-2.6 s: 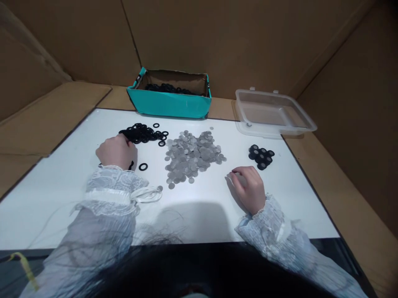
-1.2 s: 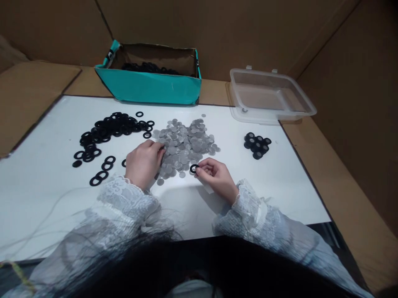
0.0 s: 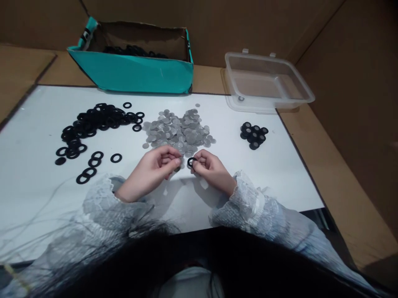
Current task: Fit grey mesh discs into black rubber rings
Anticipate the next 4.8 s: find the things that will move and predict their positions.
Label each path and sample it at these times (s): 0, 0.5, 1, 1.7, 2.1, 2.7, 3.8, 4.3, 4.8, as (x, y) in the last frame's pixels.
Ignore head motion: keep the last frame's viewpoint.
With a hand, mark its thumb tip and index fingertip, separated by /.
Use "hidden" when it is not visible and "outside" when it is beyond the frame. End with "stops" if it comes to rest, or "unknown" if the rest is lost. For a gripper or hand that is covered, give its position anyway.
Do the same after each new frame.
grey mesh disc: (180, 161) (186, 166) (187, 169) (189, 165) (189, 167) hidden hidden (190, 167) (190, 168)
left hand: (182, 160)/(180, 159) (188, 165)/(187, 163) (191, 171)/(186, 171) (188, 164)/(187, 165) (190, 168)/(188, 165) (189, 168)/(192, 164) (190, 168)/(189, 164) (189, 166)/(188, 163) (189, 167)/(188, 166)
right hand: (189, 163)/(194, 164) (184, 170)/(188, 170) (183, 171)/(190, 172) (186, 166)/(192, 166) (184, 171)/(193, 170) (186, 172)/(191, 170) (187, 171)/(191, 172) (187, 167)/(193, 169) (189, 168)/(194, 172)

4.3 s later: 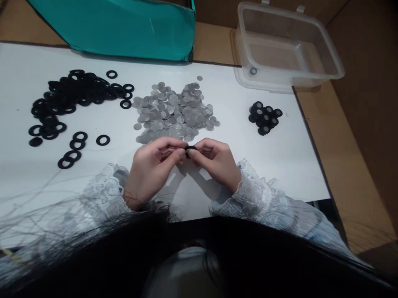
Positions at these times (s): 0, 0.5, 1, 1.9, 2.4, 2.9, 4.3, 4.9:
black rubber ring: (190, 150) (192, 151) (190, 151) (192, 152) (187, 150) (186, 156) (191, 173) (191, 185)
grey mesh disc: (188, 153) (189, 154) (189, 155) (191, 155) (188, 151) (186, 156) (190, 174) (191, 186)
left hand: (187, 152)/(186, 148) (187, 153)/(186, 151) (183, 152)/(184, 152) (187, 154)/(185, 154) (191, 153)/(187, 153) (191, 157)/(187, 163) (199, 174)/(194, 181) (198, 188)/(191, 191)
right hand: (185, 153)/(192, 156) (187, 154)/(193, 158) (185, 155)/(193, 160) (185, 157)/(193, 158) (188, 158)/(189, 148) (189, 159)/(183, 154) (189, 184)/(184, 164) (189, 192)/(186, 179)

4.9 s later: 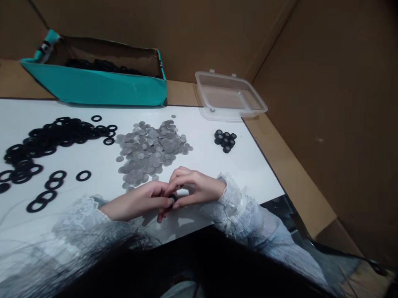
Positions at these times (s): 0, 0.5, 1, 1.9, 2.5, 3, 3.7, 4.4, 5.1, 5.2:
black rubber ring: (172, 200) (218, 151) (227, 148) stops
grey mesh disc: (171, 200) (218, 151) (227, 148) stops
black rubber ring: hidden hidden hidden hidden (165, 174) (171, 170) (123, 217) (167, 171) (162, 175) (163, 176)
grey mesh disc: hidden hidden hidden hidden hidden hidden (101, 148) (154, 167) (162, 178) (163, 179)
left hand: (179, 204)/(173, 209) (173, 179)/(173, 179) (168, 172)/(166, 174) (83, 144)/(80, 138) (161, 180)/(164, 172) (132, 171)/(130, 171) (103, 147)/(101, 150) (155, 168)/(156, 168) (163, 177)/(162, 177) (165, 179)/(161, 181)
right hand: (171, 211)/(168, 200) (216, 159)/(214, 152) (227, 150)/(232, 148) (166, 172)/(166, 174) (161, 177)/(165, 175) (166, 172)/(171, 173) (119, 216)/(113, 214) (160, 173)/(166, 174) (160, 182)/(165, 180) (161, 181)/(164, 181)

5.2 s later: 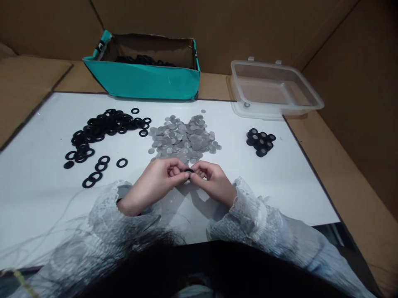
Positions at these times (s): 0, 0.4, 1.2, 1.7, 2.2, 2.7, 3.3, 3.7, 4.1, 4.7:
left hand: (192, 175)/(186, 176) (195, 175)/(189, 175) (191, 169)/(187, 171) (193, 173)/(192, 170) (190, 169)/(188, 171) (192, 171)/(193, 166) (192, 171)/(188, 171) (194, 171)/(194, 168) (194, 172)/(192, 171) (190, 171)/(190, 170)
right hand: (188, 177)/(190, 177) (188, 175)/(192, 177) (187, 174)/(197, 175) (188, 176)/(195, 176) (188, 172)/(197, 176) (191, 173)/(197, 175) stops

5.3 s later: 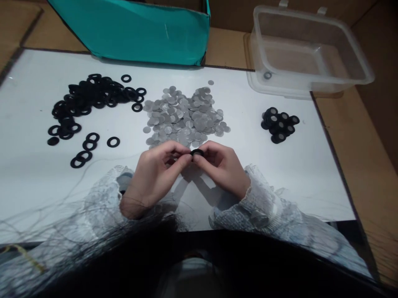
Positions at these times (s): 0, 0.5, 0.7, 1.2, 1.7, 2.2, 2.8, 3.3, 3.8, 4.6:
black rubber ring: (197, 154) (195, 153) (195, 155) (194, 154) (189, 156) (187, 157) (193, 155) (191, 156) (188, 157) (193, 155)
grey mesh disc: (197, 156) (193, 156) (194, 158) (192, 158) (190, 158) (188, 160) (193, 156) (191, 157) (188, 158) (193, 156)
left hand: (191, 157)/(190, 156) (188, 155)/(187, 157) (189, 156)/(187, 158) (194, 157)/(192, 156) (189, 158)/(189, 160) (189, 160)/(186, 163) (191, 159)/(188, 158) (190, 158)/(186, 158) (189, 158)/(188, 159) (193, 160)/(190, 160)
right hand: (192, 158)/(197, 161) (192, 157)/(201, 162) (189, 160)/(200, 164) (192, 160)/(195, 152) (192, 160)/(195, 162) (191, 162)/(195, 166) (194, 160)/(197, 157) (192, 158)/(198, 162) (186, 163)/(197, 169) (194, 159)/(198, 161)

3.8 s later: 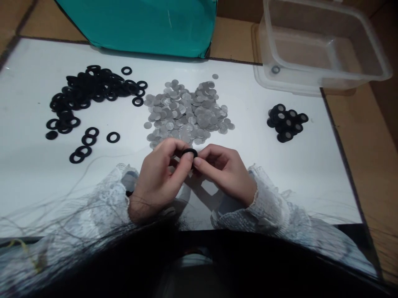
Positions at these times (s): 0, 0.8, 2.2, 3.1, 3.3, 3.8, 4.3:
grey mesh disc: (190, 156) (196, 154) (194, 160) (193, 163) (191, 164) (190, 161) (191, 156)
left hand: (191, 155)/(190, 157) (195, 157)/(193, 158) (192, 160)/(192, 161) (191, 163)/(186, 168) (191, 163)/(185, 170) (191, 161)/(180, 167) (193, 157)/(188, 163)
right hand: (188, 161)/(199, 167) (197, 157)/(200, 159) (195, 160)/(200, 167) (195, 160)/(200, 167) (194, 164)/(197, 170) (193, 163)/(198, 170) (190, 164)/(199, 156)

